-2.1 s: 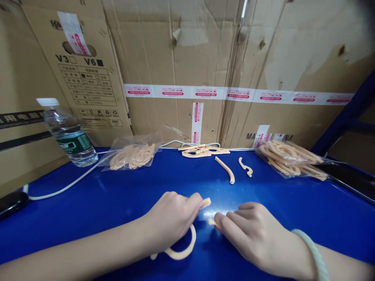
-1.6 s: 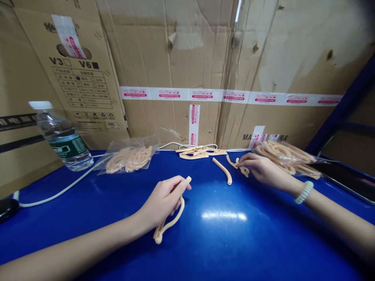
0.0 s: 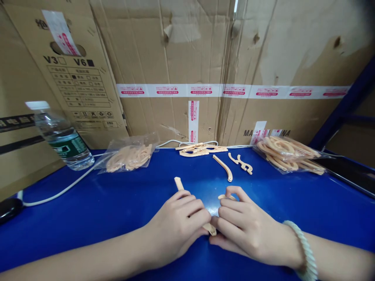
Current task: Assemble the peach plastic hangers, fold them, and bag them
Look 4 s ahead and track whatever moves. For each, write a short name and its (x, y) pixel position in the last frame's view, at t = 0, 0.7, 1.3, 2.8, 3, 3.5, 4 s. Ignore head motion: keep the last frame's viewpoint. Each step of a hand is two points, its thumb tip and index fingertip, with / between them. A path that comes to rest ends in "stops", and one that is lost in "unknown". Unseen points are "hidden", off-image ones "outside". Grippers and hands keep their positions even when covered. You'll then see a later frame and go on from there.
peach curved hanger arm: (192, 207) (184, 178) (183, 172) (186, 169) stops
peach hanger hook: (222, 198) (215, 187) (215, 169) (207, 164) stops
peach folding hanger: (194, 147) (194, 147) (194, 147) (195, 144) (196, 135) (207, 187) (209, 197)
left hand: (206, 224)/(203, 230) (190, 195)/(201, 196) (189, 193)/(192, 189) (200, 141)/(200, 136) (202, 135)/(202, 130) (204, 187)/(211, 185) (219, 222)/(228, 191)
right hand: (211, 235)/(220, 234) (214, 213)/(211, 211) (218, 185)/(209, 179) (221, 190)/(210, 191) (224, 189)/(212, 190) (218, 197)/(213, 186) (215, 194)/(220, 189)

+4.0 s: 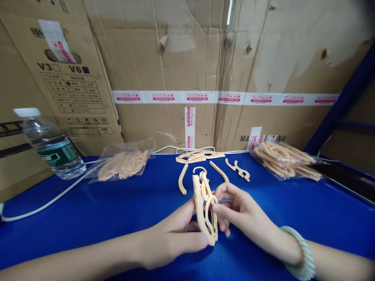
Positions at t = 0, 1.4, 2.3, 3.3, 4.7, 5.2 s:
peach folding hanger: (204, 211) (202, 218) (187, 261) (188, 227) (193, 211) (189, 202)
small peach hanger end piece: hidden (232, 168) (250, 228) (229, 166) stops
peach curved hanger arm: hidden hidden hidden hidden (208, 192) (234, 192)
left hand: (214, 239)/(223, 203) (202, 207)/(199, 206) (209, 220)/(201, 243) (202, 195)/(203, 195) (203, 197)/(204, 202) (197, 189)/(199, 192)
right hand: (210, 206)/(216, 200) (222, 188)/(226, 185) (227, 220)/(216, 231) (236, 175)/(228, 165) (212, 240)/(211, 234) (223, 209)/(222, 224)

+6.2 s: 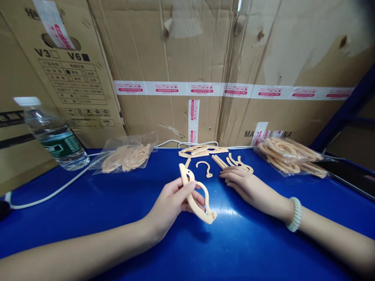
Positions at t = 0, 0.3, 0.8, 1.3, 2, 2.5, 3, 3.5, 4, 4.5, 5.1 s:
peach folding hanger: (192, 198) (193, 191) (199, 189) (202, 187) (204, 209) (197, 218) (182, 222) (179, 219) (178, 217) (191, 207) (205, 199)
small peach hanger end piece: hidden hidden hidden hidden (243, 221) (240, 228) (232, 188) (243, 165) (247, 158) stops
peach hanger hook: hidden hidden hidden hidden hidden hidden (192, 246) (188, 240) (193, 231) (205, 188) (229, 191)
left hand: (200, 179)/(201, 187) (201, 186)/(200, 180) (203, 190)/(204, 181) (202, 191)/(209, 181) (201, 204)/(203, 202) (208, 212)/(196, 215) (202, 197)/(195, 210) (198, 189)/(195, 209) (198, 185)/(194, 202) (195, 175)/(192, 183) (209, 212)/(212, 200)
right hand: (228, 182)/(219, 179) (228, 186)/(215, 177) (224, 215)/(205, 208) (227, 208)/(212, 186) (219, 200)/(212, 200) (216, 211)/(229, 232) (234, 194)/(229, 200) (251, 168)/(236, 169) (247, 162)/(243, 163) (218, 233)/(205, 216) (219, 220)/(222, 221)

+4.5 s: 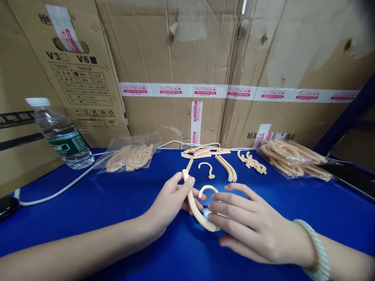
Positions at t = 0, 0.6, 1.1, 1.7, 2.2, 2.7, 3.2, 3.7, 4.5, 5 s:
peach folding hanger: (194, 207) (209, 198) (197, 209) (182, 175) (181, 169) (180, 170) (184, 170) (186, 168) (190, 172) (190, 172)
peach hanger hook: (208, 189) (232, 192) (232, 196) (227, 191) (223, 167) (216, 168) (211, 167) stops
left hand: (199, 176)/(195, 184) (212, 213)/(215, 201) (218, 225)/(208, 231) (185, 190)/(192, 190) (190, 188)/(191, 176) (190, 187)/(193, 184) (191, 188)/(192, 183) (191, 188)/(193, 183) (187, 174)/(188, 165) (203, 156)/(201, 149)
right hand: (221, 233)/(208, 217) (222, 221)/(225, 222) (219, 234)/(222, 233) (223, 210)/(223, 209) (221, 178)/(214, 174) (227, 175)/(221, 170) (223, 176)/(213, 172) (261, 174)/(242, 163) (244, 172)/(234, 175) (225, 215)/(212, 209)

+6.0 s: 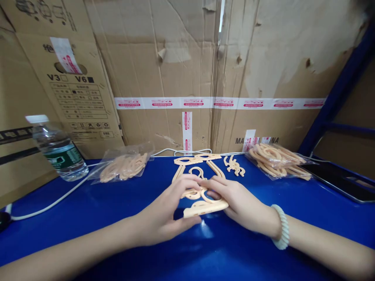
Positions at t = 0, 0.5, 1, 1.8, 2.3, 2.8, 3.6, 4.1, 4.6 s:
peach folding hanger: (203, 202) (214, 170) (208, 186) (191, 192) (189, 194) (191, 207) (180, 247) (177, 250) (170, 230)
small peach hanger end piece: hidden hidden hidden hidden hidden (218, 170) (222, 207) (232, 253) (242, 165)
left hand: (197, 212)/(202, 190) (187, 219)/(191, 187) (195, 203)/(196, 182) (174, 181)/(177, 190) (174, 183)/(174, 196) (195, 207)/(193, 218) (198, 211)/(194, 229) (197, 210)/(191, 231) (194, 200)/(196, 212)
right hand: (213, 193)/(200, 188) (210, 175)/(208, 176) (206, 182)/(202, 192) (210, 181)/(215, 188) (213, 174)/(215, 179) (207, 192)/(215, 187) (209, 211)/(198, 215) (213, 229)/(206, 242) (240, 166)/(240, 162)

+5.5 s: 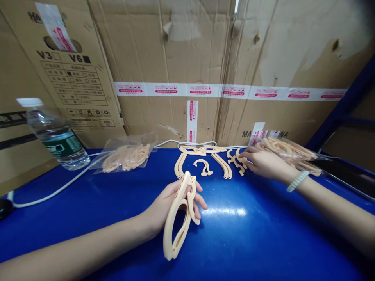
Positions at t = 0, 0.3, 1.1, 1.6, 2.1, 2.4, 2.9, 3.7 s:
peach folding hanger: (180, 215) (180, 216) (180, 213) (189, 207) (190, 204) (192, 203) (195, 199) (195, 197)
left hand: (198, 185)/(201, 192) (198, 185)/(200, 192) (197, 183)/(200, 188) (196, 180)/(200, 177) (180, 167)/(195, 172) (188, 173)/(194, 176) (199, 183)/(195, 196) (192, 179)/(189, 191)
right hand: (243, 162)/(238, 161) (237, 170)/(229, 162) (239, 166)/(239, 165) (227, 172)/(223, 170) (207, 217)/(201, 215) (207, 218)/(199, 216) (209, 213)/(207, 218) (217, 201)/(219, 211)

